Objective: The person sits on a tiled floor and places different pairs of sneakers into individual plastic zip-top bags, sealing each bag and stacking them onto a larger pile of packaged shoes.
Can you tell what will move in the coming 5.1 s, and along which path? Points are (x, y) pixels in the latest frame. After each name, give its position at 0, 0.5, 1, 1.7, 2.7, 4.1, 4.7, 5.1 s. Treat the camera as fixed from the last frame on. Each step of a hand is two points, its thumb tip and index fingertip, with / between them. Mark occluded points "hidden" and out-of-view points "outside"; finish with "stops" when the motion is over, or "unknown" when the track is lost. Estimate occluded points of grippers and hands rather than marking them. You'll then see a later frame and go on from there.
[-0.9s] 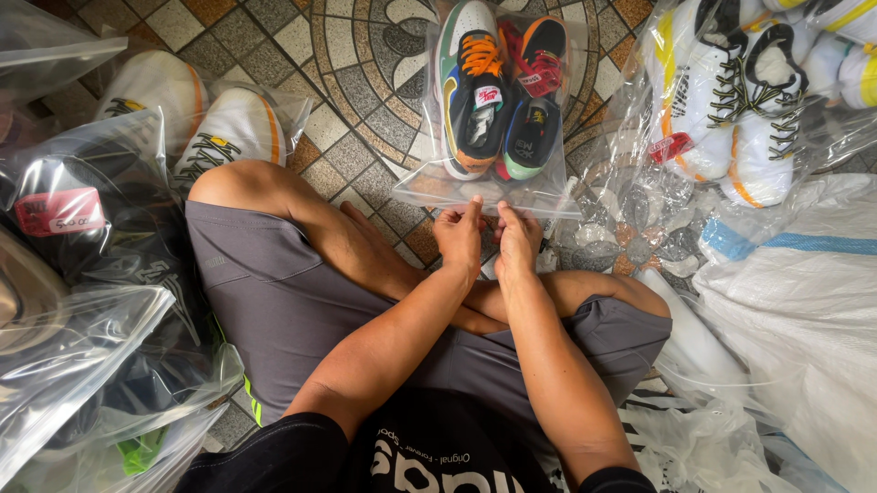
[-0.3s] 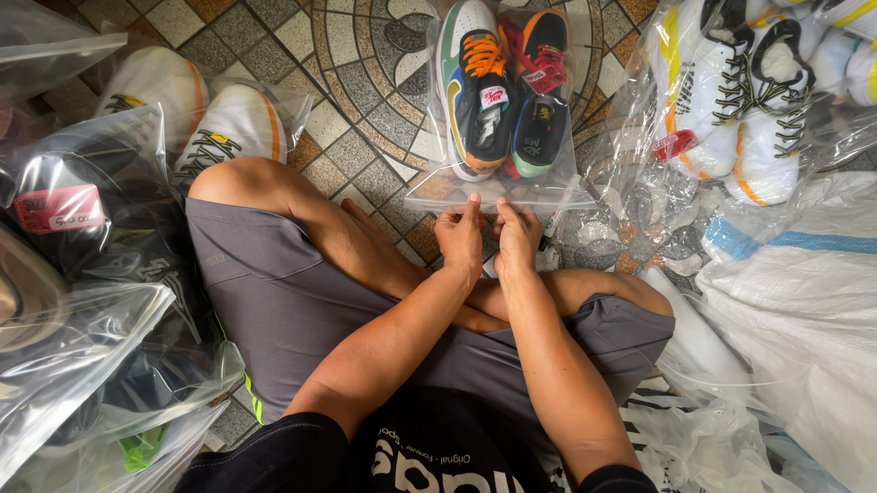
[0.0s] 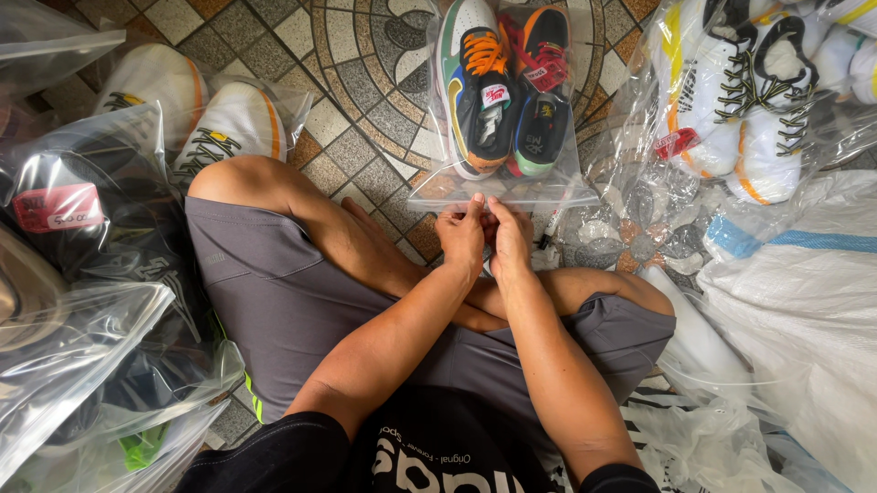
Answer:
clear zip bag with multicolored sneakers: (504, 100) (508, 100) (510, 99) (506, 100) (485, 125) (500, 126) (495, 130) (500, 146)
left hand: (476, 190)/(479, 204) (474, 192)/(479, 206) (474, 194)/(478, 206) (454, 188)/(458, 198) (508, 229)/(507, 235) (498, 119)/(494, 84) (436, 90)/(419, 114) (494, 130)/(451, 134)
right hand: (488, 195)/(491, 205) (498, 196)/(500, 205) (487, 198)/(491, 202) (521, 188)/(526, 199) (525, 200)/(529, 198) (509, 148)/(524, 112) (551, 150)/(548, 155) (553, 157)/(533, 168)

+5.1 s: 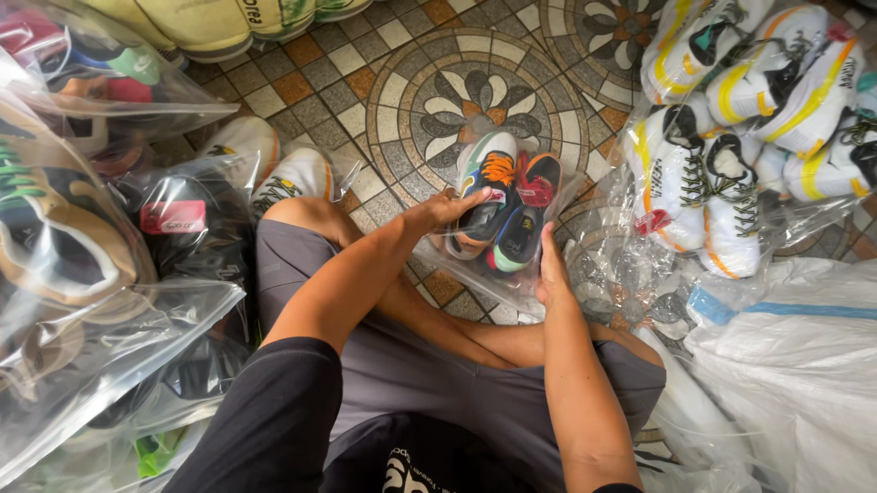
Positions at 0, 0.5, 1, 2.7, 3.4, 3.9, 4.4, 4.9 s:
clear zip bag with multicolored sneakers: (504, 205) (521, 182) (523, 171) (474, 123) outside outside outside outside
left hand: (501, 188)/(465, 196) (517, 217)/(491, 169) (519, 193)/(483, 150) (415, 199)/(424, 189) outside outside unknown
right hand: (547, 215)/(531, 228) (525, 225)/(514, 232) (532, 220)/(519, 225) (478, 274)/(467, 241) (302, 224)/(318, 227) (290, 219)/(297, 229) (320, 223)/(326, 232) (288, 236)/(288, 208)

